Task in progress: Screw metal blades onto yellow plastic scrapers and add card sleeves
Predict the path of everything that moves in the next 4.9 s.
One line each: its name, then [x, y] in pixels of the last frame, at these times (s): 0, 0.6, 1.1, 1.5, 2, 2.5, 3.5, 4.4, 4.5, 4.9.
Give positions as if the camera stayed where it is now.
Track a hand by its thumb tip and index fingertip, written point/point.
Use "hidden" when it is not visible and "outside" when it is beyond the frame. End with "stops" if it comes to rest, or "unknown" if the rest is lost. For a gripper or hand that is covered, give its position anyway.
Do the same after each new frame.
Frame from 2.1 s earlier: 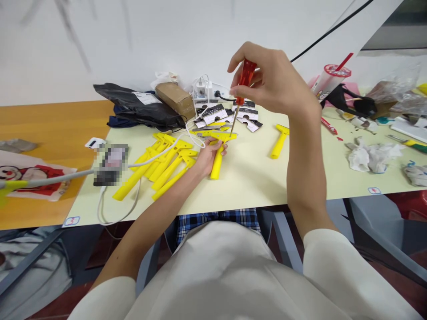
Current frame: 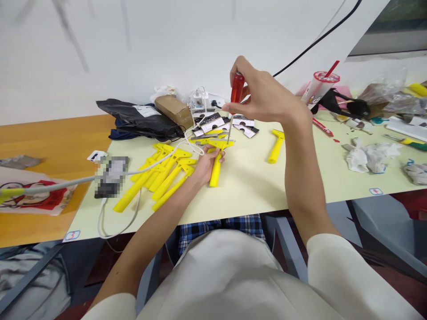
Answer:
right hand: [228, 114]/[233, 92] [231, 112]/[229, 93] [230, 112]/[232, 94] [232, 115]/[234, 99] [230, 112]/[235, 92] [221, 112]/[220, 95] [221, 115]/[217, 89] stops

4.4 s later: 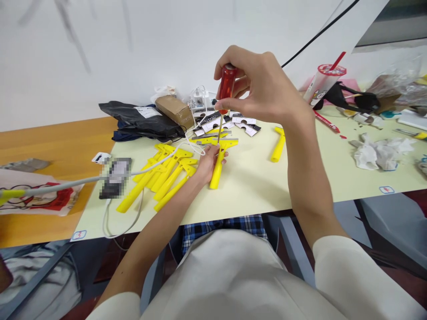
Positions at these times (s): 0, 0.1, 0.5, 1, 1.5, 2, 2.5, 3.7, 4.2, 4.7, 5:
red-handled screwdriver: [224, 98] [224, 99] [226, 101] [223, 110] [220, 107] stops
right hand: [219, 114]/[215, 87] [219, 116]/[213, 89] [222, 114]/[215, 87] [225, 114]/[204, 98] [215, 111]/[215, 96] [218, 113]/[208, 96] [215, 116]/[211, 100] [216, 112]/[208, 96] [215, 113]/[213, 98] [216, 117]/[208, 99] [213, 112]/[211, 93]

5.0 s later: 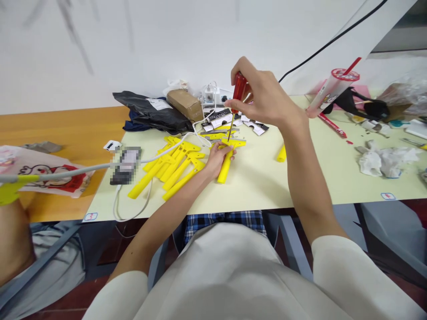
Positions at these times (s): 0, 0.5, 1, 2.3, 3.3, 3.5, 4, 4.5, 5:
red-handled screwdriver: [236, 102] [256, 115] [255, 127] [285, 154] [292, 148] stops
yellow plastic scraper: [228, 159] [227, 160] [228, 161] [232, 167] [231, 170] [229, 176] [228, 172] [225, 171] [225, 168]
crumpled white tissue: [370, 163] [370, 163] [370, 163] [370, 163] [370, 163] [373, 161] [286, 188] [231, 214] [232, 203]
left hand: [235, 148]/[224, 146] [235, 149]/[223, 146] [235, 153]/[224, 146] [246, 157]/[233, 147] [238, 163]/[226, 158] [236, 168]/[226, 165] [236, 167]/[230, 161] [233, 169]/[228, 159] [231, 168]/[224, 156]
right hand: [230, 108]/[230, 90] [246, 123]/[254, 98] [249, 133]/[257, 123] [289, 161]/[310, 157] [357, 171]/[366, 162] [369, 168]/[379, 168] [300, 180]/[304, 184] [244, 198]/[246, 197] [242, 188]/[241, 184]

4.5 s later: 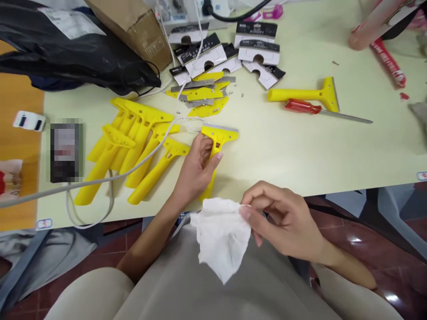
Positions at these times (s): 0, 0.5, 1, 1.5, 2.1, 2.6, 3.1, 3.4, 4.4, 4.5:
yellow plastic scraper: [213, 157] [214, 152] [203, 152] [203, 147] [214, 136] [165, 102] [146, 98] [136, 94] [203, 114] [210, 120]
crumpled white tissue: [222, 236] [223, 215] [356, 152] [377, 148] [400, 144] stops
black and white card sleeve: [259, 52] [259, 52] [259, 52] [259, 52] [270, 28] [229, 93] [214, 125] [213, 125] [207, 129] [209, 125]
left hand: [225, 154]/[218, 135] [222, 152]/[212, 130] [208, 155]/[196, 131] [214, 136]/[202, 124] [223, 120]/[217, 112] [152, 84]/[147, 74] [130, 80]/[122, 79] [116, 75]/[112, 72] [186, 93]/[185, 70] [194, 101]/[185, 69]
right hand: [242, 214]/[245, 213] [240, 200]/[238, 194] [375, 147]/[378, 149] [373, 100]/[372, 83] [260, 51]/[278, 13] [239, 119]/[232, 111] [219, 142]/[207, 138] [216, 144]/[210, 143] [227, 129]/[223, 122] [229, 128]/[226, 117]

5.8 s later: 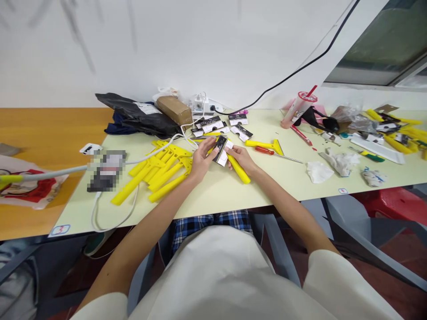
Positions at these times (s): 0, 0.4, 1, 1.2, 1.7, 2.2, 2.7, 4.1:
yellow plastic scraper: [235, 164] [235, 160] [252, 146] [261, 143] [256, 146] [234, 163] [244, 154] [257, 168]
yellow plastic scraper: [266, 145] [266, 145] [266, 145] [266, 145] [266, 145] [266, 145] [266, 145] [272, 136]
black and white card sleeve: [222, 150] [228, 141] [257, 123] [269, 120] [258, 125] [227, 145] [245, 136] [256, 151]
left hand: [220, 150]/[214, 138] [220, 148]/[218, 148] [218, 146]/[222, 147] [220, 148]/[223, 150] [221, 149]/[223, 151] [222, 150]/[222, 150] [224, 152]/[223, 150] [260, 169]/[265, 163]
right hand: [225, 148]/[225, 152] [231, 144]/[232, 146] [259, 129]/[254, 133] [269, 125]/[263, 131] [258, 129]/[254, 133] [230, 150]/[227, 151] [245, 139]/[247, 139] [273, 139]/[265, 137]

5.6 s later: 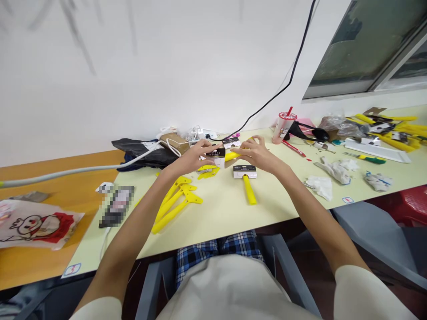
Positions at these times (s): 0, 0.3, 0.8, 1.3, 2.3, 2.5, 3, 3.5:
yellow plastic scraper: [233, 156] [227, 158] [227, 164] [232, 161] [230, 164] [227, 159] [234, 161] [244, 167]
black and white card sleeve: [215, 156] [218, 158] [211, 156] [211, 160] [222, 154] [222, 147] [225, 159] [244, 145]
left hand: [216, 163]/[222, 144] [211, 161]/[219, 147] [220, 153]/[222, 148] [209, 151]/[210, 147] [227, 165]/[221, 154] [223, 166]/[217, 160] [229, 185]/[227, 186] [233, 199]/[240, 196]
right hand: [239, 155]/[231, 151] [232, 167]/[228, 166] [228, 173]/[227, 172] [227, 165]/[231, 168] [231, 158]/[226, 159] [233, 157]/[237, 146] [224, 167]/[222, 166] [240, 149]/[241, 150]

